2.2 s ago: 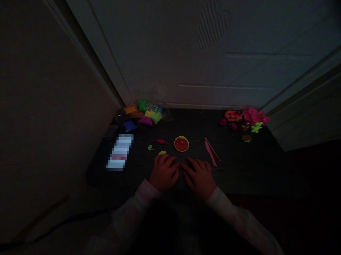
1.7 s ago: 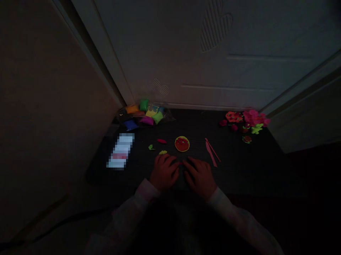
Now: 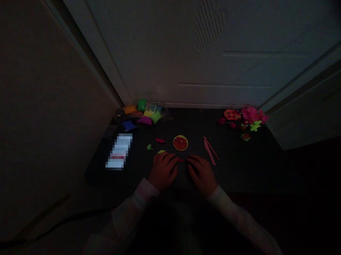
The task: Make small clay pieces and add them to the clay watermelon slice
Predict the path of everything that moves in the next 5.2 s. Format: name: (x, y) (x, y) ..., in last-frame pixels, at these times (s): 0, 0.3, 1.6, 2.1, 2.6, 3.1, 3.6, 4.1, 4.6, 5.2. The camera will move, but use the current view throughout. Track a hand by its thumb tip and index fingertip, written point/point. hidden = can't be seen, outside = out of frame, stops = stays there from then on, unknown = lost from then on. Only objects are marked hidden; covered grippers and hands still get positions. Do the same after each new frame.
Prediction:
small red clay piece: (182, 160) (180, 160) hidden hidden hidden (181, 160) (186, 167) (186, 168) (184, 166) (184, 165)
left hand: (177, 167)/(179, 159) (173, 164)/(177, 159) (176, 165)/(178, 159) (189, 176)/(189, 162) (189, 177)/(190, 163) (173, 161)/(175, 154) (181, 167)/(184, 163) (181, 173)/(185, 171) (182, 172)/(183, 169) (183, 176)/(184, 168)
right hand: (189, 167)/(186, 159) (185, 163)/(183, 159) (175, 174)/(183, 157) (178, 174)/(182, 159) (179, 173)/(182, 159) (211, 162)/(186, 160) (209, 164)/(182, 165) (193, 166)/(188, 159) (194, 168)/(191, 162) (187, 176)/(184, 165)

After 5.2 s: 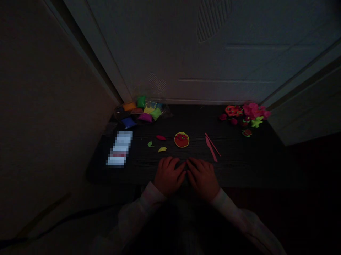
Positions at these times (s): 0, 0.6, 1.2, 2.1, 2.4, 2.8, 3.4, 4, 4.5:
left hand: (184, 173)/(186, 164) (184, 175)/(184, 165) (183, 175)/(184, 166) (183, 175)/(184, 167) (183, 175)/(184, 166) (182, 176)/(183, 167) (181, 176)/(183, 168) stops
right hand: (189, 172)/(186, 162) (188, 173)/(185, 163) (188, 173)/(184, 163) (187, 174)/(183, 164) (188, 173)/(184, 164) (187, 174)/(183, 164) (187, 174)/(184, 165) (187, 175)/(183, 165) (186, 176)/(181, 167)

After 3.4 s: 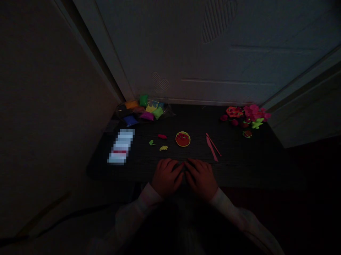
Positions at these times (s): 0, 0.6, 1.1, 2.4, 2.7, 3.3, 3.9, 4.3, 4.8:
left hand: (182, 174)/(183, 166) (180, 176)/(183, 167) (180, 176)/(182, 169) (175, 173)/(177, 170) (175, 172)/(177, 170) (175, 172)/(177, 170) (175, 172)/(178, 170) (184, 169)/(190, 171) (195, 169)/(195, 170)
right hand: (187, 172)/(184, 164) (187, 173)/(183, 164) (186, 175)/(181, 166) (187, 177)/(180, 168) (186, 177)/(179, 168) (185, 176)/(179, 168) (182, 167)/(182, 164) (194, 168)/(191, 168) (194, 169)/(191, 168)

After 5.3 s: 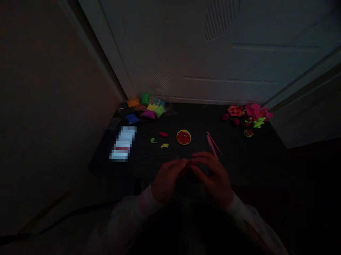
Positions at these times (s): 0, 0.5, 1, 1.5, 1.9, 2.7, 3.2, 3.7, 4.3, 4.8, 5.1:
small red clay piece: (190, 163) (191, 156) (192, 148) stops
small green clay lump: (153, 140) (153, 140) (153, 140) (153, 140) (153, 140) (173, 155) (183, 170) (181, 168) (178, 164) (168, 157) (166, 155)
left hand: (185, 161)/(190, 164) (179, 157)/(188, 155) (152, 145)/(154, 143) (148, 147)/(149, 144) (151, 147)/(152, 140) (170, 153)/(171, 152) (184, 164)/(185, 166) (183, 165)/(183, 166) (178, 160)/(179, 160) (168, 153)/(168, 153) (165, 151)/(165, 151)
right hand: (194, 168)/(190, 163) (194, 160)/(193, 156) (192, 149)/(192, 148) (193, 152)/(194, 150) (194, 152)/(194, 150) (194, 161)/(190, 154) (189, 168)/(182, 164) (203, 160)/(200, 162) (200, 161)/(198, 155) (213, 164)/(210, 163) (213, 163)/(208, 155)

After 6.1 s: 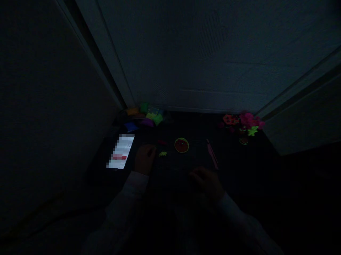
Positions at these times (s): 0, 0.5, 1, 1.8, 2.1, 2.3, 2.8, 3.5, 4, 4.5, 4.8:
right hand: (190, 173)/(189, 175) (184, 172)/(183, 168) (190, 174)/(187, 166) (192, 174)/(188, 167) (191, 174)/(186, 167) (193, 174)/(187, 169) (191, 174)/(185, 169) (187, 179)/(183, 171) (188, 177)/(185, 168) (188, 179)/(184, 172) (189, 179)/(186, 173)

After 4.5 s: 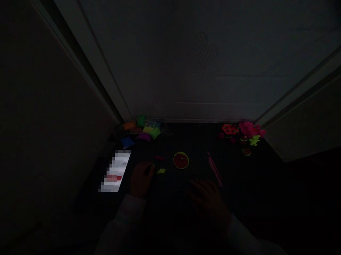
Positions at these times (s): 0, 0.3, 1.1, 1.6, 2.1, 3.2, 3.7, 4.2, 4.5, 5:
right hand: (191, 201)/(186, 193) (192, 200)/(188, 193) (191, 210)/(184, 198) (192, 201)/(188, 197) (191, 197)/(186, 191) (190, 206)/(186, 191) (192, 203)/(188, 188) stops

